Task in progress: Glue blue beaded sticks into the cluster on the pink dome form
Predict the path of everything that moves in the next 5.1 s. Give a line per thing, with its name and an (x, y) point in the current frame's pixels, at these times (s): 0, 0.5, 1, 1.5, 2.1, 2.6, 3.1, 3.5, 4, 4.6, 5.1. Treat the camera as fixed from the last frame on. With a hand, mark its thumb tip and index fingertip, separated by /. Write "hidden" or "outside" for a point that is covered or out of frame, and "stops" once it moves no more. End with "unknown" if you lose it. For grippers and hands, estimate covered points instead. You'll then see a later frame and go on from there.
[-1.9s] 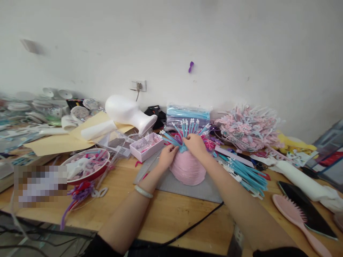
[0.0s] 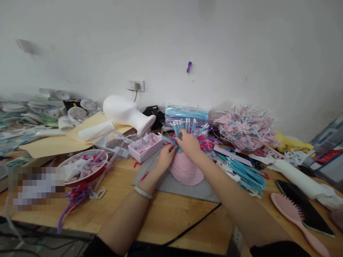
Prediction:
white hot glue gun: (227, 170) (227, 170) (227, 170) (227, 170) (227, 170) (229, 179) (230, 177) (234, 163) (191, 144) (178, 146) (180, 147)
blue beaded stick: (169, 140) (168, 138) (170, 138) (170, 137) (169, 138) (169, 139) (168, 139) (166, 138) (157, 137) (154, 137) (154, 137)
left hand: (177, 147)/(176, 152) (177, 147)/(178, 150) (177, 146)/(179, 150) (178, 146)/(180, 148) (178, 148)/(176, 150) (177, 149)/(178, 147) (176, 151)/(177, 146) (177, 151)/(176, 145) (171, 147)/(167, 141) stops
right hand: (177, 137)/(179, 134) (172, 134)/(175, 136) (175, 135)/(178, 135) (177, 136)/(180, 130) (192, 168)/(188, 167) (228, 179)/(236, 198) (223, 181)/(226, 191) (226, 165)/(227, 172) (195, 158)/(196, 163) (190, 157)/(193, 164) (191, 158)/(195, 166)

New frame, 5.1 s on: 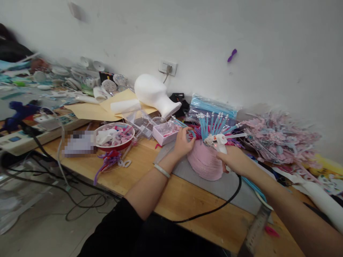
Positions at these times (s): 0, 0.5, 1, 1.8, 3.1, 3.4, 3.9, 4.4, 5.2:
white hot glue gun: (219, 141) (223, 146) (242, 157) (255, 181) (248, 183) stops
blue beaded stick: (181, 124) (182, 124) (186, 125) (190, 129) (191, 128) (194, 132) stops
left hand: (193, 138)/(192, 130) (194, 138)/(192, 131) (196, 138)/(195, 133) (200, 142)/(199, 136) (200, 144)/(200, 135) (201, 143)/(196, 127) (203, 143)/(195, 122) (202, 144)/(196, 124) (192, 133)/(193, 128)
right hand: (218, 155)/(222, 164) (221, 160)/(226, 170) (231, 164)/(233, 177) (246, 182)/(244, 190) (239, 184)/(239, 192) (239, 184)/(239, 190) stops

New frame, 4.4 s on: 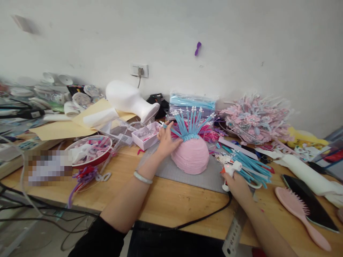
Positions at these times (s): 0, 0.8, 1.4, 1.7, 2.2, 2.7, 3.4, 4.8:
blue beaded stick: (173, 131) (173, 131) (171, 128) (172, 126) (175, 126) (174, 124) (176, 124) (177, 124)
left hand: (182, 140)/(173, 122) (170, 131)/(171, 126) (174, 129)/(162, 116) (175, 128)/(169, 124) (172, 128)/(174, 121) (175, 129)/(171, 128) (181, 138)/(181, 127) (183, 141)/(182, 128)

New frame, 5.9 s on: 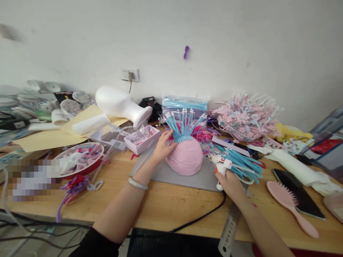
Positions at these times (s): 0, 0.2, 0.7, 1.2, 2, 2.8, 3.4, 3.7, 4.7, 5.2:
left hand: (177, 143)/(174, 130) (177, 143)/(174, 130) (177, 144)/(174, 130) (177, 143)/(174, 130) (177, 143)/(174, 130) (176, 143)/(173, 131) (169, 138)/(171, 134) (172, 140)/(173, 133) (174, 141)/(175, 133) (165, 129)/(164, 126)

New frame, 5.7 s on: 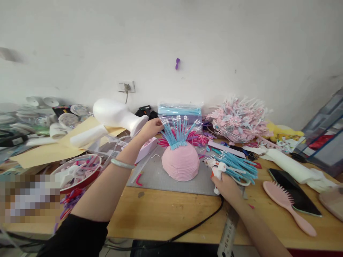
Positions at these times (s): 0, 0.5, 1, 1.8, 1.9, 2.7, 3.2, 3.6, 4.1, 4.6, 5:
left hand: (164, 127)/(163, 127) (169, 125)/(169, 126) (164, 123)/(165, 121) (179, 114)/(181, 113) (180, 114)/(182, 113) (158, 113)/(162, 112) (160, 128)/(162, 125) (168, 129)/(167, 123) (166, 129)/(163, 127) (160, 144)/(160, 138) (165, 152)/(170, 148)

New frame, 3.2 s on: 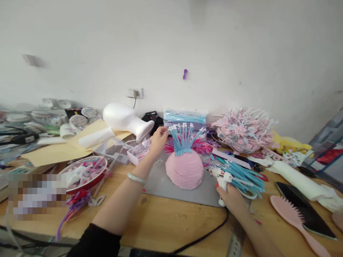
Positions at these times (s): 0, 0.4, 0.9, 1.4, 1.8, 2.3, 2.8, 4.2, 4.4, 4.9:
white hot glue gun: (223, 179) (223, 180) (223, 180) (223, 180) (222, 179) (222, 179) (223, 180) (230, 189) stops
blue beaded stick: hidden hidden hidden hidden hidden hidden hidden (253, 168) (258, 152) (185, 164)
left hand: (167, 133)/(168, 131) (174, 135)/(173, 129) (172, 135)/(169, 133) (165, 150)/(165, 143) (170, 158)/(175, 154) (172, 159)/(176, 153) (172, 159)/(174, 152) (170, 159)/(168, 149) (170, 159)/(166, 148) (182, 163)/(183, 157)
right hand: (219, 185)/(218, 188) (219, 185)/(218, 189) (218, 185)/(218, 188) (218, 186)/(218, 189) (219, 186)/(218, 188) (218, 185)/(218, 189) (218, 186)/(219, 191) (259, 171)/(258, 175) (274, 157)/(270, 161) (188, 172)/(185, 182)

